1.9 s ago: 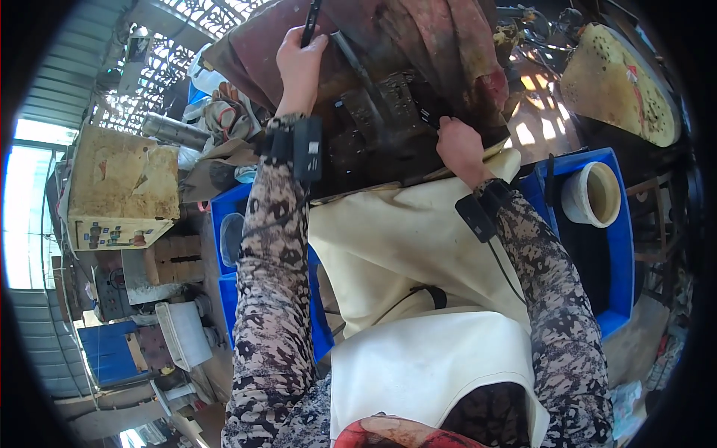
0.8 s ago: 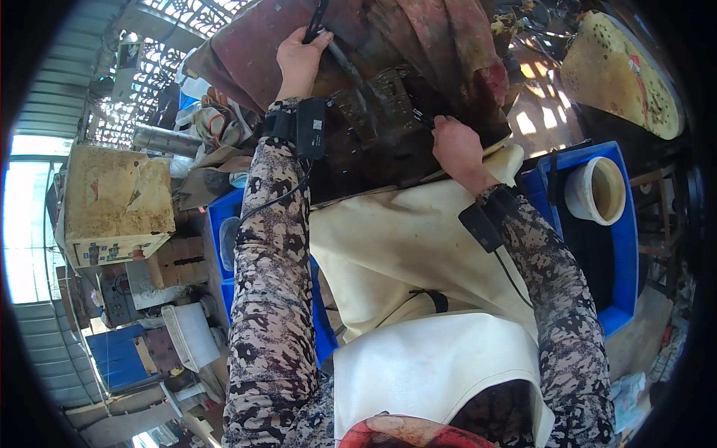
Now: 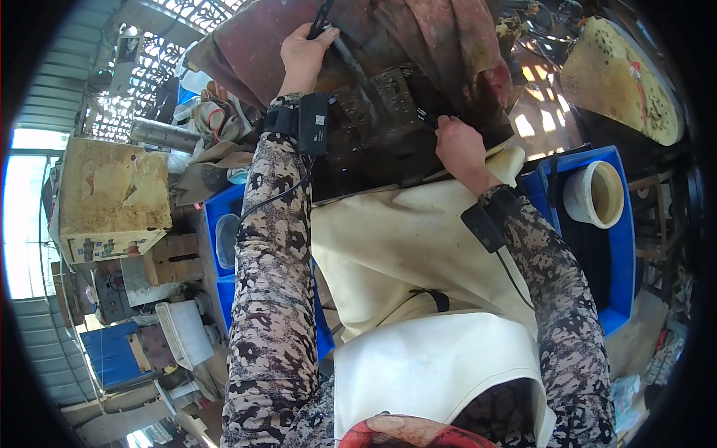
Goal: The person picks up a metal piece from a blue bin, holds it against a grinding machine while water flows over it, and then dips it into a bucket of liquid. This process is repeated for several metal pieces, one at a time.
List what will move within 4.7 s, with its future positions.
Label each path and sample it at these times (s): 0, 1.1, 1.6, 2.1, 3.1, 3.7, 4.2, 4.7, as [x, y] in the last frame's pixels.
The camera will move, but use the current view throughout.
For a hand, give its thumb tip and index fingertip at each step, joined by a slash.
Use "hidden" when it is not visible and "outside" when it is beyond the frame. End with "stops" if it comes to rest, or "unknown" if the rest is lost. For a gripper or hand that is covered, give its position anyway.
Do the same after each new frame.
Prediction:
hinged metal clamp with lever handle: [365, 85] [368, 87] [368, 86] [368, 86] [369, 82] [365, 83] [403, 156] [406, 166]
bunch of dark metal pieces: [428, 118] hidden [429, 118] [431, 116] [434, 112] [446, 95] stops
flat dark metal piece: [320, 18] [320, 21] [323, 21] [324, 21] [329, 15] [348, 48] [437, 223] [356, 163]
left hand: [336, 31]/[329, 25] [337, 29]/[331, 30] [338, 29]/[332, 26] [338, 29]/[332, 26] [340, 27]/[330, 22] [355, 70]/[343, 57] [413, 225]/[420, 211] [355, 198]/[353, 166]

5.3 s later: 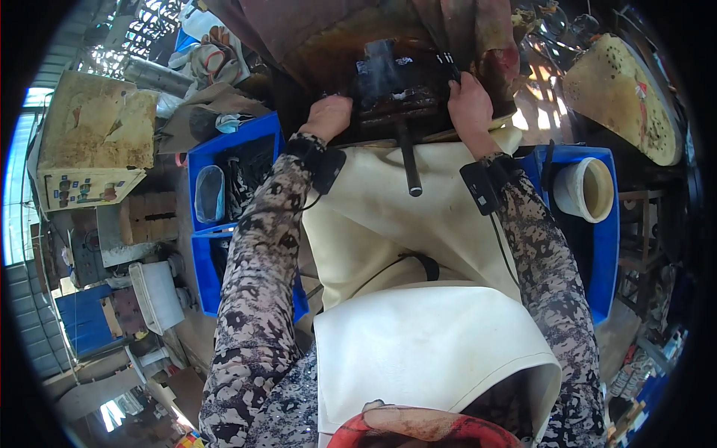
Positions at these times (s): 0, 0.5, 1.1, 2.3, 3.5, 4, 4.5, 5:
hinged metal clamp with lever handle: [402, 132] [402, 132] [402, 132] [402, 132] [402, 132] [392, 107] [381, 38] [390, 49]
bunch of dark metal pieces: [450, 67] [446, 71] [432, 80] [457, 63] stops
left hand: [344, 109]/[348, 107] [347, 111]/[344, 114] [410, 110]/[401, 118] [355, 101]/[372, 88] [350, 112]/[366, 95] [400, 160]/[417, 150] outside [374, 24]/[365, 14]
right hand: [452, 82]/[459, 84] [449, 82]/[455, 82] [415, 85]/[415, 84] [454, 82]/[460, 81] [455, 80]/[461, 80] [456, 80]/[462, 81] [454, 81]/[458, 79] [450, 80]/[449, 83]

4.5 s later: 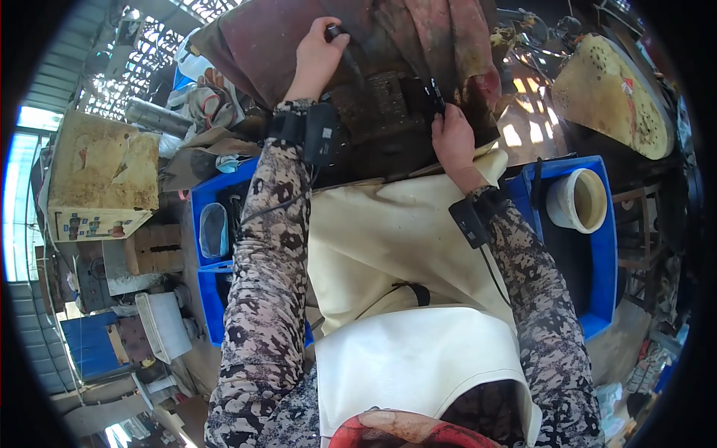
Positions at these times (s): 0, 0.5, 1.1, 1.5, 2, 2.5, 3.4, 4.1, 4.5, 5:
bunch of dark metal pieces: [436, 97] [437, 99] [433, 134] [426, 151] [430, 157] [441, 164] [467, 87] [466, 106] [462, 106] [455, 109]
left hand: [347, 36]/[335, 22] [358, 64]/[348, 54] [388, 121]/[387, 120] [413, 140]/[421, 140] [420, 147]/[427, 148] [420, 145]/[429, 145] [260, 220]/[260, 214] [271, 212]/[272, 212] [277, 214]/[277, 216] [247, 206]/[242, 205]
right hand: [438, 114]/[443, 110] [434, 113]/[433, 116] [434, 131]/[422, 128] [423, 150]/[412, 156] [429, 163]/[421, 165] [449, 172]/[433, 166] [471, 103]/[473, 96] [469, 118]/[473, 106] [464, 119]/[468, 109] [460, 120]/[463, 109]

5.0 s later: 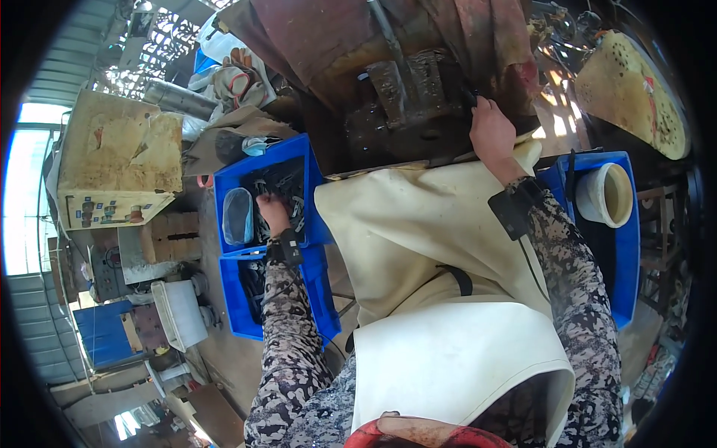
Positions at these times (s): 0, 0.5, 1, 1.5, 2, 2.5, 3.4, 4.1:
flat dark metal piece: [266, 190] [359, 117] [363, 128] [364, 127] [364, 126] [364, 125] [362, 126] [327, 18]
left hand: [273, 193]/[268, 192] [350, 134]/[365, 118] [356, 144]/[364, 142] [355, 143]/[362, 140] [355, 142]/[363, 141] [355, 142]/[363, 142] [355, 142]/[362, 142] [352, 25]/[339, 17]

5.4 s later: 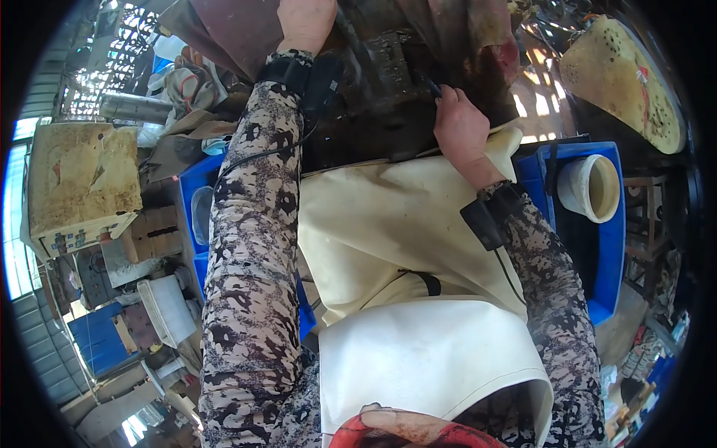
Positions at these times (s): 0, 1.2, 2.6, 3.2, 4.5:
hinged metal clamp with lever handle: [362, 54] [362, 56] [391, 137] [389, 143] [389, 143]
bunch of dark metal pieces: [435, 90] [435, 89] [440, 67] [436, 71] [428, 93]
left hand: outside outside [415, 209]/[410, 191] [325, 119]/[329, 112] [339, 134]/[337, 88]
right hand: [439, 102]/[442, 91] [439, 102]/[443, 93] [442, 86]/[448, 73] [436, 87]/[443, 84] [417, 86]/[418, 80]

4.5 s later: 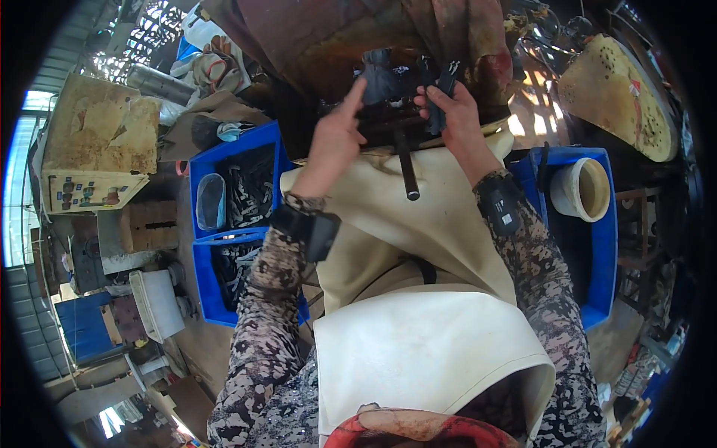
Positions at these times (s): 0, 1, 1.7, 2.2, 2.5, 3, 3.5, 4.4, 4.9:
hinged metal clamp with lever handle: [400, 138] [400, 138] [400, 136] [383, 77] [386, 69] [376, 65] [362, 54] [370, 49] [370, 49]
bunch of dark metal pieces: [440, 95] [456, 81] [456, 73] [555, 149] [549, 151] [541, 154] [561, 160] [525, 146] [521, 155]
left hand: [357, 126]/[359, 83] [364, 113]/[386, 103] [416, 198]/[422, 184] [389, 73]/[385, 72] [382, 39]/[380, 37] [359, 9]/[350, 4] outside [532, 152]/[532, 153] [522, 147]/[520, 142]
right hand: [431, 88]/[431, 83] [448, 92]/[454, 91] [448, 85]/[456, 80] [545, 152]/[553, 150] [543, 159]/[548, 159] [540, 163]/[542, 163] [553, 162]/[549, 161] [528, 166]/[515, 159] [523, 176]/[530, 157]

